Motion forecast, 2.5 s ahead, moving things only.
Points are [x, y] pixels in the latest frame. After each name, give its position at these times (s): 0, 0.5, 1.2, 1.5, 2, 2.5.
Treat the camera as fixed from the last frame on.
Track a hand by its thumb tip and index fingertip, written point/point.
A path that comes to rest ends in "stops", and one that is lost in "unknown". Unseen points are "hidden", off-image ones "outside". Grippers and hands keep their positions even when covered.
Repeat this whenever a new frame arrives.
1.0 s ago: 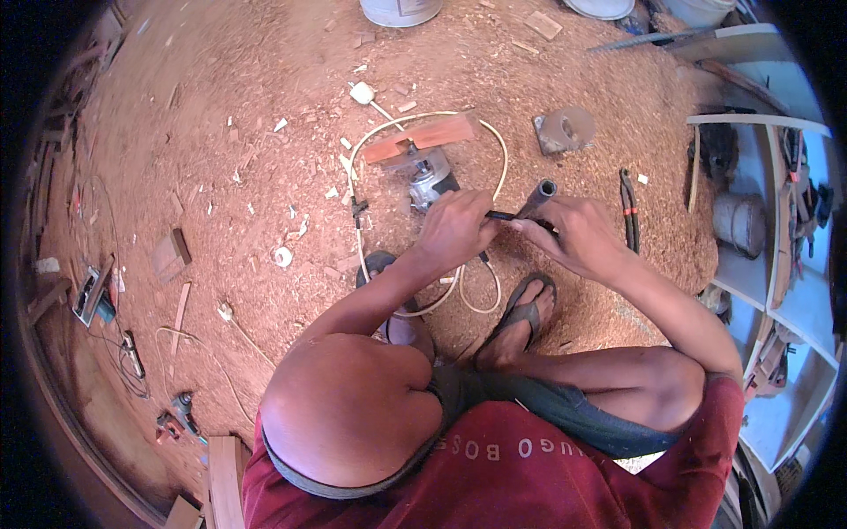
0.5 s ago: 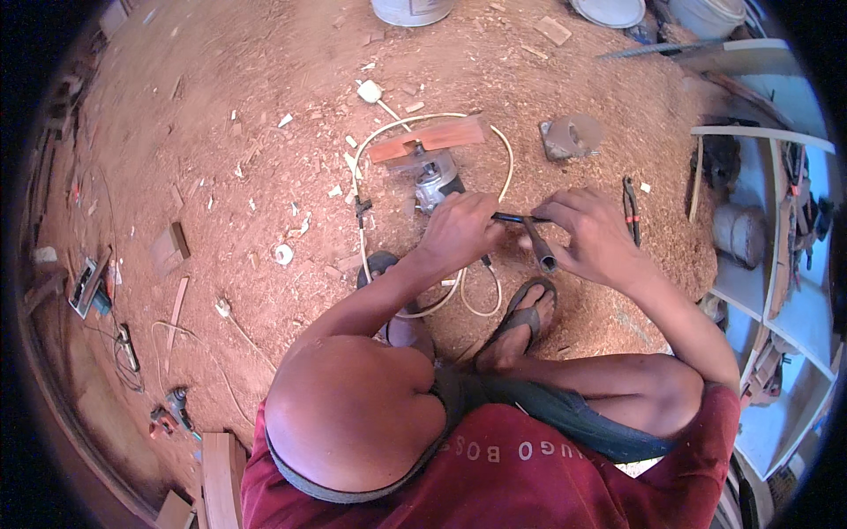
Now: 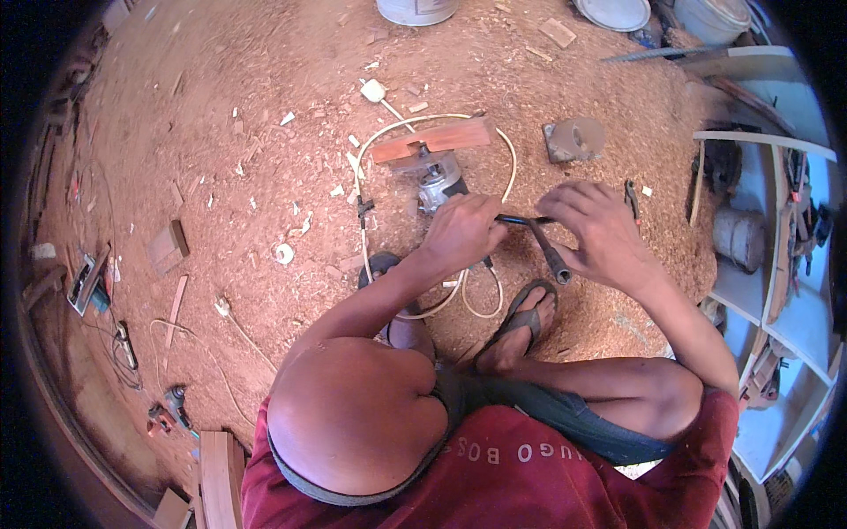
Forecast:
left hand: [498, 227]/[489, 217] [515, 239]/[511, 223] [434, 223]/[432, 208] [434, 222]/[430, 208] [436, 220]/[434, 206] [421, 211]/[400, 195]
right hand: [547, 230]/[551, 208] [550, 236]/[553, 220] [540, 233]/[533, 213] [526, 225]/[537, 200] [533, 234]/[533, 213] [526, 224]/[537, 208]

